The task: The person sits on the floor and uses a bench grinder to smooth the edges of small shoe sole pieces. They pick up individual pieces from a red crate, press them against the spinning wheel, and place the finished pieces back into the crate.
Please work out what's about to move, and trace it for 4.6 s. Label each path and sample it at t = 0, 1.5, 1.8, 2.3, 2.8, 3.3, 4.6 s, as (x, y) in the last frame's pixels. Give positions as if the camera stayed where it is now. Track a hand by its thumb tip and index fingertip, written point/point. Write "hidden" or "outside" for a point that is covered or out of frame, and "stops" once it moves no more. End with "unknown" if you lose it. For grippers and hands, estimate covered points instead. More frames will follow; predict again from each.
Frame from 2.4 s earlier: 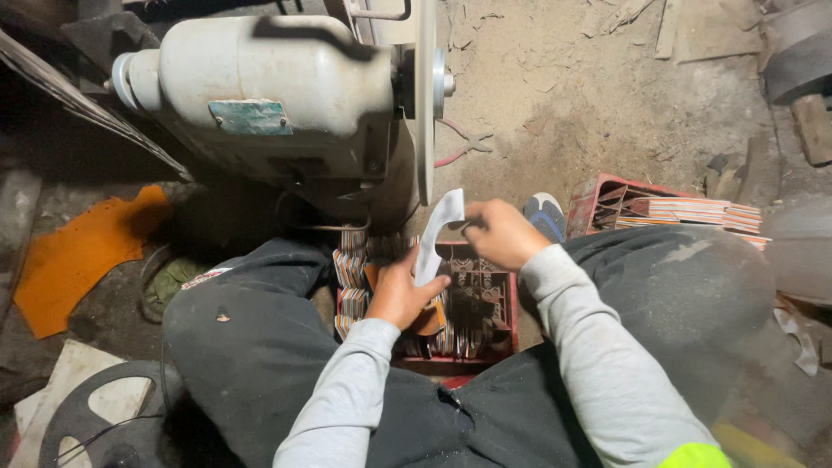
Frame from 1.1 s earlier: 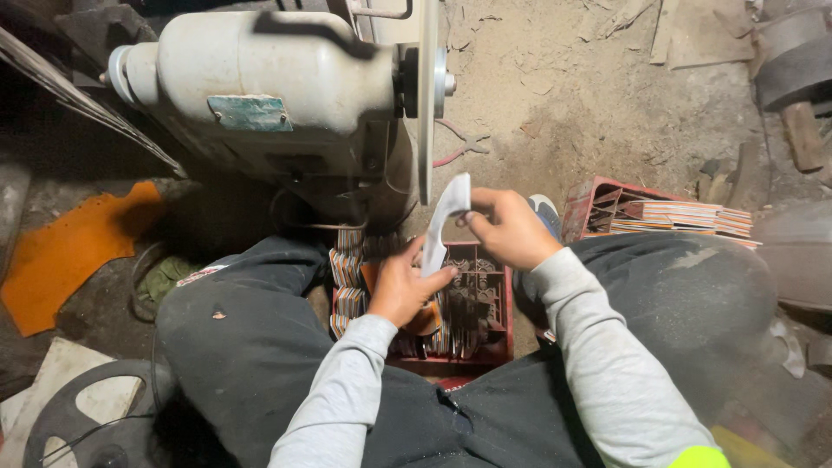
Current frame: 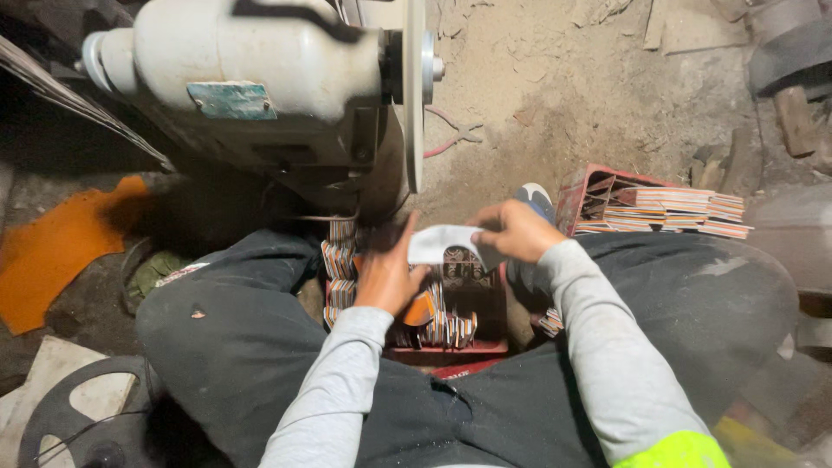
white curved sole piece: (443, 239) (498, 278) stops
orange curved sole piece: (417, 309) (418, 273) (437, 244) (441, 196) (430, 179) (440, 212) (425, 169)
left hand: (422, 271)/(409, 222) (421, 293)/(412, 274) (441, 280)/(413, 224) (439, 251)/(435, 231) (436, 234)/(438, 217) (427, 265)/(413, 232) (430, 223)/(434, 208)
right hand: (478, 239)/(474, 230) (435, 254)/(443, 246) (457, 216)/(465, 223) (458, 191)/(445, 162) (454, 176)/(434, 141) (469, 203)/(450, 190) (450, 171)/(429, 137)

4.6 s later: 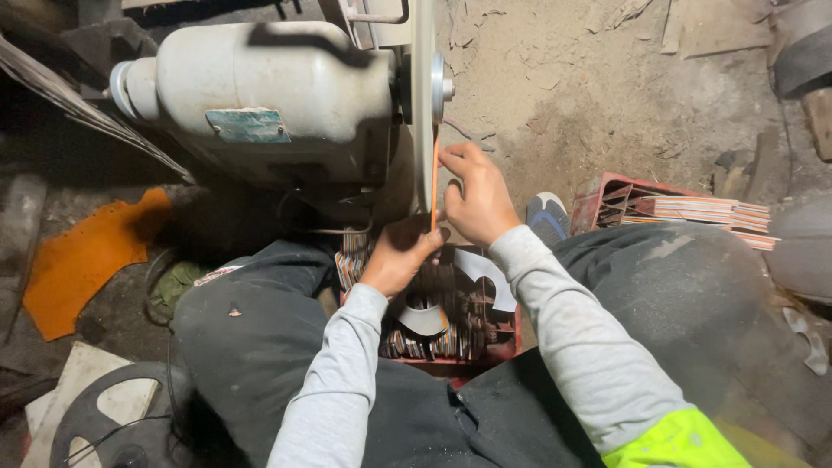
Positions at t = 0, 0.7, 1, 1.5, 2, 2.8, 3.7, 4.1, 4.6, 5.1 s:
orange curved sole piece: (434, 185) (439, 242) (446, 201) (435, 199) (451, 252) (443, 202) (463, 237) (462, 232) (438, 185) (432, 204)
left hand: (439, 235)/(443, 221) (434, 291)/(421, 260) (451, 258)/(447, 237) (441, 250)/(445, 249) (476, 321)/(445, 304) (457, 258)/(461, 248) (480, 308)/(458, 287) (464, 289)/(437, 223) (453, 230)/(449, 218) (452, 261)/(443, 243)
right hand: (458, 186)/(437, 154) (471, 243)/(452, 230) (465, 210)/(453, 188) (452, 219)/(436, 175) (461, 296)/(445, 233) (460, 207)/(449, 171) (472, 280)/(475, 211) (487, 230)/(479, 208) (468, 193)/(437, 152) (468, 225)/(440, 192)

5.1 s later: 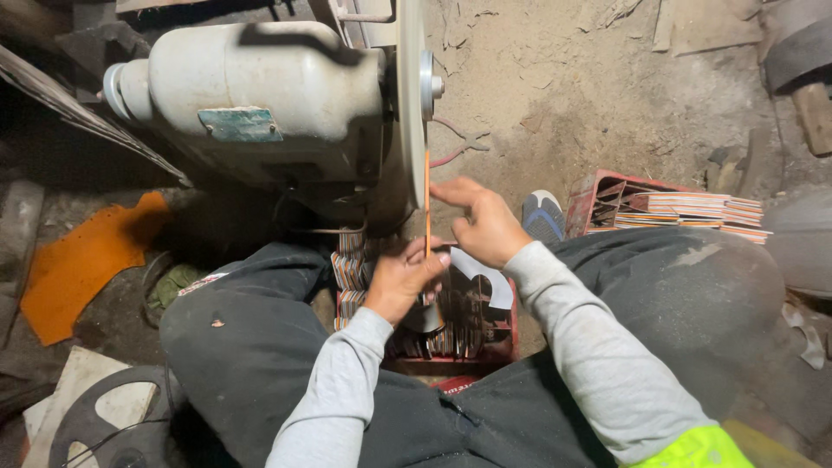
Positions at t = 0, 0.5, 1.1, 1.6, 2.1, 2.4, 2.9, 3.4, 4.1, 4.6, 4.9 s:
orange curved sole piece: (428, 203) (436, 188) (430, 218) (434, 188) (434, 233) (449, 230) (455, 209) (432, 190) (438, 187) (430, 196) (450, 234)
left hand: (448, 260)/(440, 241) (456, 238)/(448, 222) (452, 273)/(443, 253) (451, 236)/(453, 221) (459, 274)/(442, 253) (466, 289)/(441, 255) (460, 260)/(440, 223) (445, 244)/(442, 221) (446, 246)/(443, 223) (439, 252)/(443, 229) (439, 288)/(427, 250)
right hand: (464, 223)/(435, 190) (460, 187)/(440, 164) (459, 226)/(433, 205) (456, 191)/(436, 171) (458, 242)/(439, 225) (466, 224)/(449, 200) (459, 190)/(466, 184) (456, 196)/(435, 165) (454, 200)/(440, 175) (450, 220)/(433, 178) (470, 254)/(449, 238)

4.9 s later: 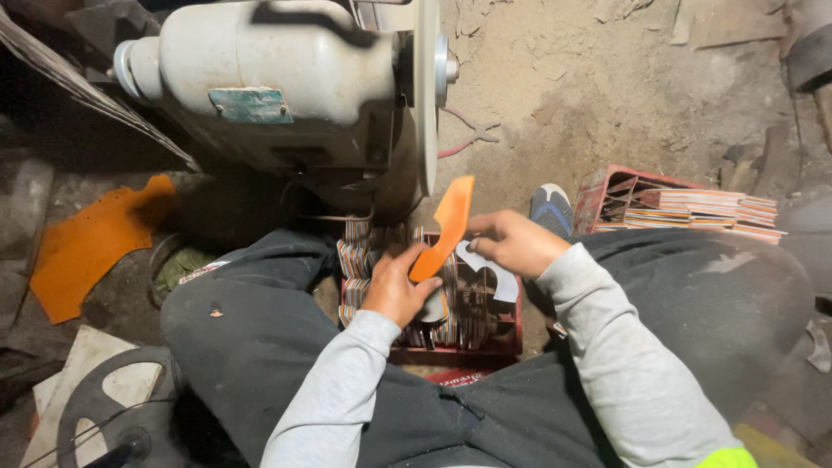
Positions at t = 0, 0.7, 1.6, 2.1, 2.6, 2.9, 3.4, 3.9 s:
orange curved sole piece: (450, 230) (430, 184) (433, 177) (436, 227) (456, 249) (450, 200) (435, 187) (442, 217)
left hand: (439, 284)/(426, 246) (438, 240)/(444, 220) (440, 225)/(443, 209) (452, 295)/(449, 274) (455, 291)/(427, 238) (457, 262)/(452, 241) (445, 239)/(454, 238) (457, 271)/(443, 254)
right hand: (470, 250)/(449, 234) (447, 208)/(435, 166) (454, 193)/(437, 146) (460, 260)/(439, 216) (491, 245)/(483, 230) (485, 174)/(465, 176) (464, 193)/(439, 161) (477, 214)/(451, 203)

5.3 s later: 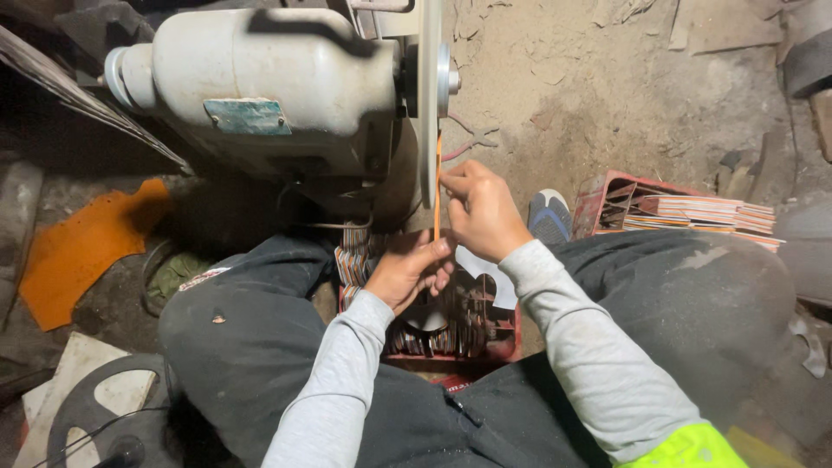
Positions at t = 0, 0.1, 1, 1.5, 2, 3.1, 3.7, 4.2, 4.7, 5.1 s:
orange curved sole piece: (438, 189) (438, 190) (436, 206) (436, 219) (435, 180) (447, 195) (436, 183) (466, 238) (483, 275) (498, 287)
left hand: (445, 243)/(451, 247) (444, 250)/(451, 250) (446, 263)/(453, 248) (446, 273)/(426, 248) (445, 242)/(451, 240) (459, 255)/(450, 228) (440, 241)/(443, 216) (459, 298)/(450, 265) (413, 332)/(414, 294) (413, 304)/(414, 301)
right hand: (459, 197)/(441, 175) (460, 206)/(439, 182) (455, 213)/(434, 179) (478, 246)/(467, 227) (461, 200)/(439, 168) (459, 217)/(455, 189) (454, 209)/(439, 166) (478, 242)/(477, 229) (493, 272)/(485, 265) (475, 253)/(470, 231)

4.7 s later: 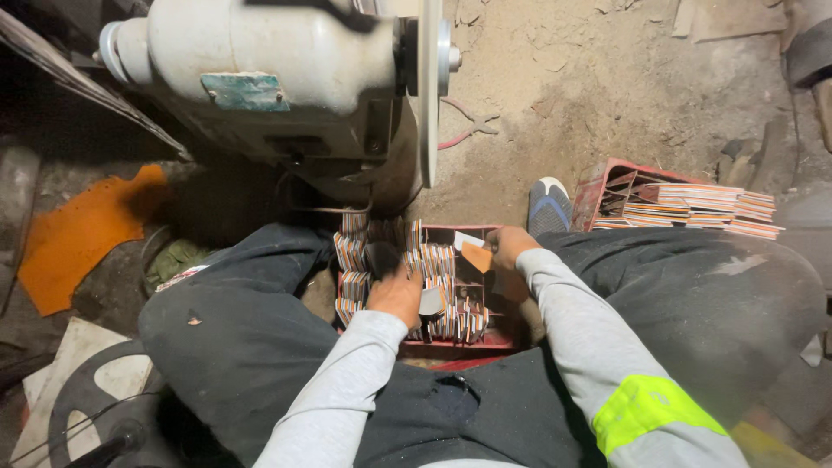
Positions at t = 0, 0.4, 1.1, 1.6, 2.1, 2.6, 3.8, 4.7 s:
orange curved sole piece: (486, 261) (501, 274) (500, 274) (499, 278) (503, 270) stops
grey-white curved sole piece: (430, 302) (430, 302) (430, 302) (443, 287) (465, 252) (451, 175) (446, 175) (458, 219)
left hand: (413, 318)/(415, 279) (414, 290)/(415, 287) (420, 290)/(421, 284) (422, 286)/(427, 279) (442, 264)/(454, 283) (448, 229)/(454, 206) (452, 225)/(457, 207) (457, 274)/(440, 236)
right hand: (496, 258)/(489, 251) (478, 238)/(474, 216) (476, 255)/(467, 228) (471, 274)/(452, 238) (512, 225)/(501, 211) (452, 181)/(448, 139) (464, 179)/(450, 143) (475, 214)/(457, 200)

